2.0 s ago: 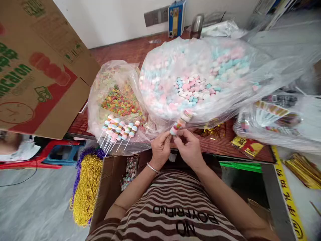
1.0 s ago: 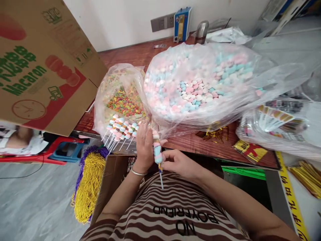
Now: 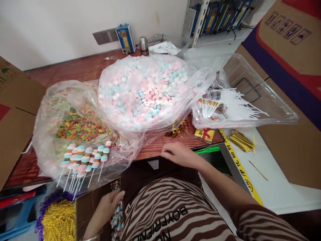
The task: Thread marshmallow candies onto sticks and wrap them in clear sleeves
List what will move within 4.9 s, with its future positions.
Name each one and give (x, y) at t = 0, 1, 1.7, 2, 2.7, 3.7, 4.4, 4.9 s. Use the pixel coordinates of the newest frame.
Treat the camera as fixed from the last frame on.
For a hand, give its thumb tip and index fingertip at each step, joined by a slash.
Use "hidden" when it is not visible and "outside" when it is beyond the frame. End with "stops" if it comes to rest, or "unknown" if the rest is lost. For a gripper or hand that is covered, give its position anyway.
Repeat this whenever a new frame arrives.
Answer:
clear printed sleeve: hidden hidden (183, 124) (144, 144) (136, 149) (135, 151) (115, 159) (106, 162)
left hand: (126, 191)/(120, 204) (156, 172)/(159, 167) (200, 195)/(192, 138) (145, 144)/(144, 134) (137, 147)/(138, 148) (133, 146)/(136, 148) (112, 151)/(122, 159) (103, 160)/(114, 158)
right hand: (162, 155)/(164, 158) (193, 95)/(194, 93) (191, 124)/(182, 123) (158, 142)/(157, 142) (143, 148)/(154, 156) (140, 155)/(134, 148) (124, 168)/(110, 159) (111, 166)/(105, 161)

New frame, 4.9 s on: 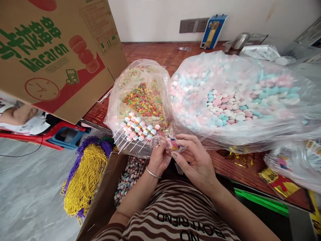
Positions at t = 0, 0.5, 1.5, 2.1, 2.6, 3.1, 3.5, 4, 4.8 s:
clear printed sleeve: (167, 143) (166, 142) (176, 144) (168, 146) (136, 155) (137, 152) (133, 151) (131, 151) (100, 162)
left hand: (164, 141)/(166, 143) (162, 138)/(165, 143) (178, 140)/(173, 145) (163, 139)/(164, 146) (130, 150)/(132, 159) (131, 148)/(134, 155) (128, 147)/(131, 154) (125, 147)/(129, 154) (91, 160)/(99, 164)
right hand: (175, 151)/(173, 144) (177, 150)/(175, 145) (184, 144)/(182, 148) (177, 155)/(175, 148) (163, 130)/(161, 132) (160, 130)/(159, 130) (164, 147)/(169, 157) unknown

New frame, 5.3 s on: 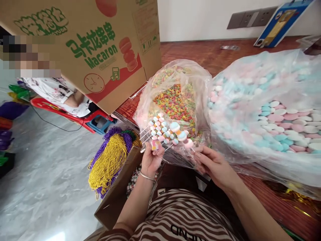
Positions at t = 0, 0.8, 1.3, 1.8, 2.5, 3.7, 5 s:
clear printed sleeve: (153, 145) (180, 150) (186, 153) (189, 155) (189, 154) (203, 155) (207, 147)
pastel marshmallow skewer: (182, 136) (218, 168) (222, 169) (226, 173) (224, 175) (233, 172) (219, 161)
left hand: (148, 140)/(151, 148) (182, 149)/(174, 153) (188, 150)/(178, 155) (192, 150)/(182, 155) (194, 151)/(183, 155) (205, 151)/(194, 154) (207, 133)/(212, 138)
right hand: (195, 153)/(194, 156) (263, 198)/(253, 189) (266, 200)/(258, 196) (271, 203)/(264, 198) (270, 198)/(267, 212) (270, 198)/(268, 203) (243, 187)/(234, 197)

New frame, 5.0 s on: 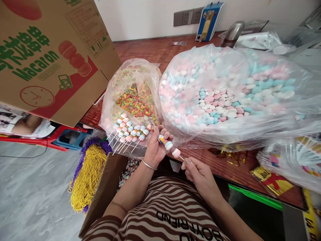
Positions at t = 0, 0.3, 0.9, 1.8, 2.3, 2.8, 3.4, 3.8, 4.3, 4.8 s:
clear printed sleeve: (159, 137) (162, 136) (164, 132) (177, 129) (176, 133) (180, 135) (179, 130) (180, 128) (183, 129) (185, 132)
pastel marshmallow skewer: (169, 145) (169, 143) (171, 139) (179, 134) (177, 135) (181, 137) (180, 133) (181, 131) (184, 132) (186, 135)
left hand: (157, 124)/(161, 128) (160, 124)/(165, 129) (174, 129)/(167, 122) (181, 126)/(184, 132) (180, 123)/(180, 128) (184, 124)/(183, 127) (193, 139)/(200, 138) (194, 142)/(191, 139) (193, 146)/(195, 145) (199, 155)/(193, 155)
right hand: (186, 160)/(183, 170) (182, 160)/(180, 163) (183, 153)/(181, 158) (188, 151)/(183, 153) (187, 153)/(182, 153) (187, 152)/(184, 157) (191, 150)/(187, 152) (194, 154)/(190, 149) (193, 155)/(188, 148) (203, 163)/(196, 167)

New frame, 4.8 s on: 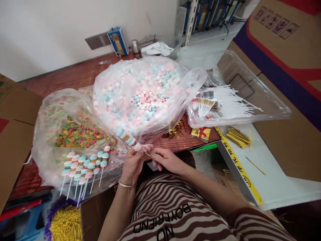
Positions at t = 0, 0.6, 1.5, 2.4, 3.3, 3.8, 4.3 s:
clear printed sleeve: (128, 139) (152, 143) (166, 137) (161, 135) (151, 133) (148, 135) (153, 135)
pastel marshmallow skewer: (130, 141) (151, 145) (165, 138) (159, 136) (151, 135) (148, 137) (152, 137)
gold twist tie: hidden hidden (156, 144) (154, 146) (152, 148) stops
left hand: (143, 151)/(144, 153) (152, 153)/(152, 158) (153, 150)/(158, 146) (153, 147)/(154, 145) (151, 147)/(153, 147) (152, 148)/(155, 150) (152, 149)/(158, 149)
right hand: (153, 154)/(154, 159) (182, 138)/(181, 140) (158, 149)/(158, 148) (156, 148)/(158, 153) (152, 147)/(154, 151) stops

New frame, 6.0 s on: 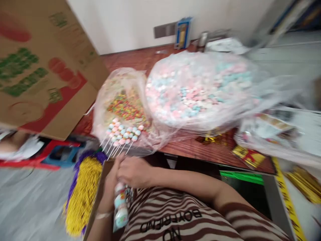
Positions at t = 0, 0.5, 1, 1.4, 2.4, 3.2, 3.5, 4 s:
clear printed sleeve: hidden hidden hidden (306, 100) (167, 141) (163, 144) (142, 148) (101, 165)
left hand: (129, 157)/(131, 151) (144, 163)/(147, 160) (182, 158)/(194, 158) (205, 176)/(214, 166) (166, 134)/(165, 138) (164, 139)/(165, 141) (138, 142)/(138, 149) (99, 159)/(101, 168)
right hand: (119, 185)/(123, 183) (262, 107)/(248, 109) (257, 105)/(258, 109) (311, 102)/(292, 110) (180, 137)/(183, 152) (167, 151)/(164, 146) (160, 146)/(155, 140) (119, 150)/(123, 150)

